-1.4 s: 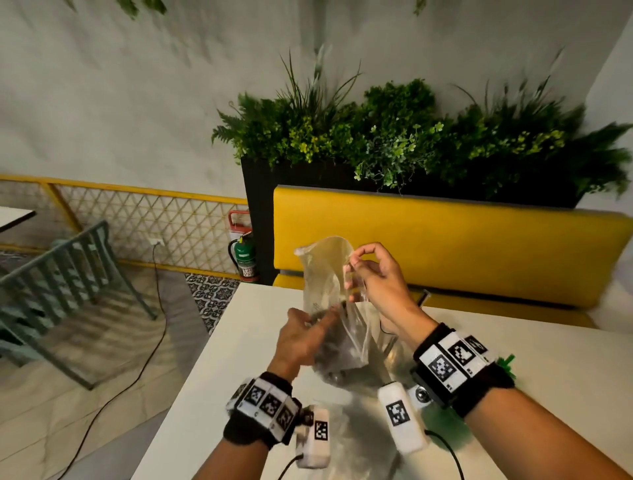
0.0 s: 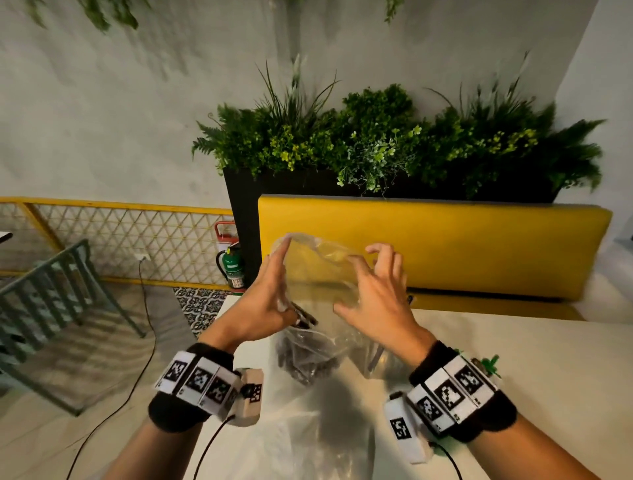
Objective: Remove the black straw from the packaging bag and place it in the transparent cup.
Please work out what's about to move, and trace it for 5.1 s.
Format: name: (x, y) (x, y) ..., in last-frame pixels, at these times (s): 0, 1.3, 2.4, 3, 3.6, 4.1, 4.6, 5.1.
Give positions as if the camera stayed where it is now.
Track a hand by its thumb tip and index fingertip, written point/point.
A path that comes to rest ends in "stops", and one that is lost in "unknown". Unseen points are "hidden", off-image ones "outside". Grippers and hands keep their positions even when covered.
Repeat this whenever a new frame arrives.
clear plastic packaging bag: (316, 309) (312, 332) (308, 328) (303, 331) (307, 336) (307, 338) (310, 341) (311, 341)
bundle of black straws: hidden (330, 315) (401, 252) (395, 267) (393, 277) (382, 290) (390, 289) (397, 285)
left hand: (300, 315)/(291, 235) (307, 344)/(290, 260) (296, 329)/(273, 259) (292, 331)/(272, 261) (294, 334)/(280, 265) (295, 333)/(281, 266) (297, 333)/(285, 267) (301, 333)/(287, 267)
right hand: (332, 301)/(350, 260) (341, 333)/(341, 323) (369, 283)/(385, 273) (369, 303)/(384, 289) (369, 307)/(388, 286) (367, 301)/(385, 278) (387, 280)/(389, 272) (395, 275)/(398, 259)

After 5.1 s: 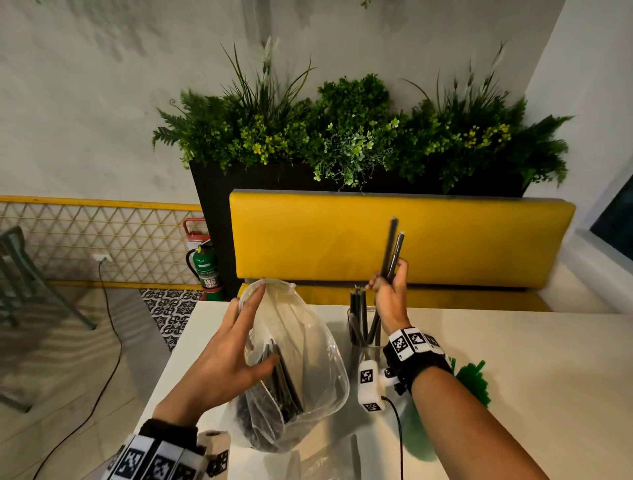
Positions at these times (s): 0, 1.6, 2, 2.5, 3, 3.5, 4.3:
clear plastic packaging bag: (291, 364) (269, 376) (268, 387) (241, 397) (249, 382) (259, 372) (270, 374)
bundle of black straws: (381, 292) (351, 329) (351, 329) (351, 329) (351, 329) (351, 329) hidden
bundle of black straws: hidden hidden hidden hidden (319, 401) (385, 274) (357, 324)
left hand: (279, 353)/(261, 281) (264, 398)/(268, 314) (263, 427)/(279, 338) (255, 413)/(263, 324) (241, 388)/(241, 304) (242, 375)/(235, 294) (258, 379)/(256, 298)
right hand: (378, 280)/(381, 262) (271, 421)/(289, 398) unknown

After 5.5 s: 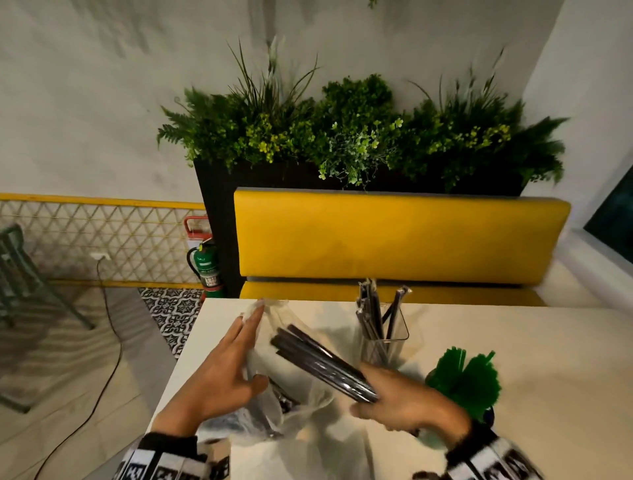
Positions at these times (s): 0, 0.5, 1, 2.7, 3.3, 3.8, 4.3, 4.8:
clear plastic packaging bag: (277, 381) (288, 374) (285, 374) (250, 400) (294, 367) (313, 365) (298, 359) (303, 357)
bundle of black straws: (331, 366) (405, 267) (380, 285) hidden hidden hidden hidden hidden
bundle of black straws: hidden hidden hidden hidden hidden (321, 381) (384, 385) (423, 263)
left hand: (267, 380)/(262, 300) (264, 380)/(259, 304) (259, 383)/(256, 305) (252, 434)/(268, 343) (285, 404)/(293, 327) (288, 376)/(311, 315) (265, 357)/(281, 290) (275, 363)/(289, 291)
right hand: (347, 410)/(345, 383) (376, 289)/(387, 279) (370, 304)/(385, 285) unknown

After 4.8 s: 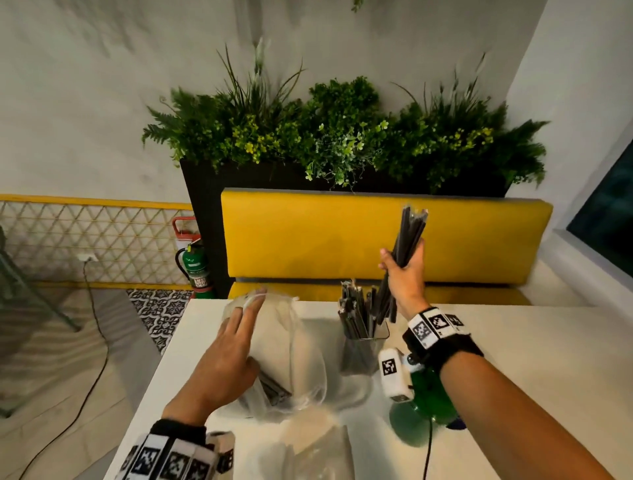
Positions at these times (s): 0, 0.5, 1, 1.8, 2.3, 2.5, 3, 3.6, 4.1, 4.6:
clear plastic packaging bag: (279, 356) (289, 359) (292, 361) (297, 356) (299, 366) (294, 372) (276, 346) (257, 348) (274, 339) (272, 340)
bundle of black straws: (401, 262) (382, 281) (379, 295) hidden hidden hidden hidden hidden hidden hidden
bundle of black straws: hidden hidden hidden hidden hidden hidden hidden (336, 386) (406, 219) (377, 256)
left hand: (251, 363)/(265, 291) (263, 362)/(279, 289) (266, 360)/(282, 291) (270, 357)/(286, 287) (275, 370)/(298, 300) (279, 386)/(302, 318) (259, 402)/(290, 327) (227, 353)/(246, 285) (241, 351)/(261, 281) (237, 351)/(253, 283)
right hand: (382, 249)/(402, 232) (359, 283)/(376, 273) (363, 291)/(386, 268) (372, 293)/(367, 292) (267, 359)/(270, 354) (269, 388)/(272, 372) (296, 367)/(286, 343) (300, 369)/(298, 366) (382, 224)/(399, 201) (358, 258)/(370, 236)

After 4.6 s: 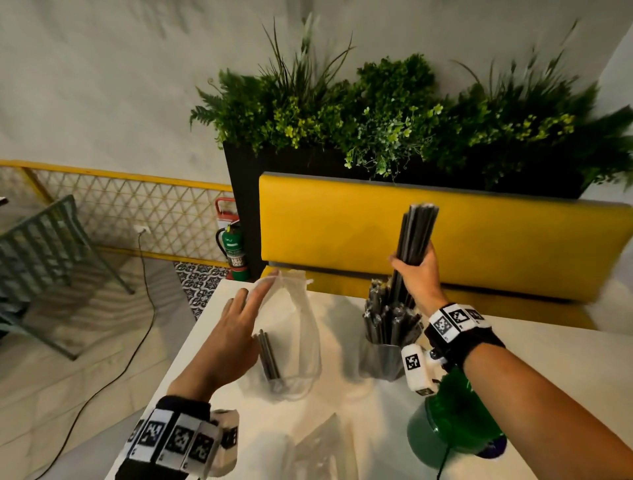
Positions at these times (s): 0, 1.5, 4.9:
clear plastic packaging bag: (285, 336) (309, 334) (290, 312)
bundle of black straws: (267, 356) (267, 356) (318, 336)
left hand: (250, 342)/(271, 275) (275, 337)/(306, 271) (248, 312)/(252, 311)
right hand: (388, 257)/(404, 235) (383, 294)/(382, 281) (316, 305)/(313, 303)

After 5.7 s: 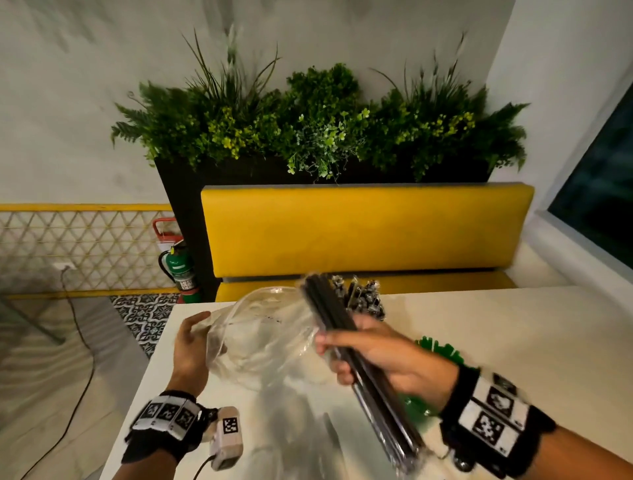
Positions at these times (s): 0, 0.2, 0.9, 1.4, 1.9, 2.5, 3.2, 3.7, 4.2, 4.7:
clear plastic packaging bag: (265, 336) (262, 343) (265, 396) (258, 393) stops
bundle of black straws: (362, 371) (386, 247) (378, 243) (375, 249) (371, 252) (373, 256) (378, 255) (374, 260) (371, 265) (371, 276)
left hand: (211, 331)/(208, 319) (213, 337)/(218, 330) (254, 390)/(232, 398) unknown
right hand: (316, 340)/(315, 330) (360, 237)/(361, 224) (357, 241)/(367, 235) (354, 254)/(360, 247) (349, 260)/(357, 254) (352, 265)/(359, 258) (354, 265)/(363, 258) (351, 274)/(361, 269) (347, 275)/(350, 280) (360, 281)/(353, 252)

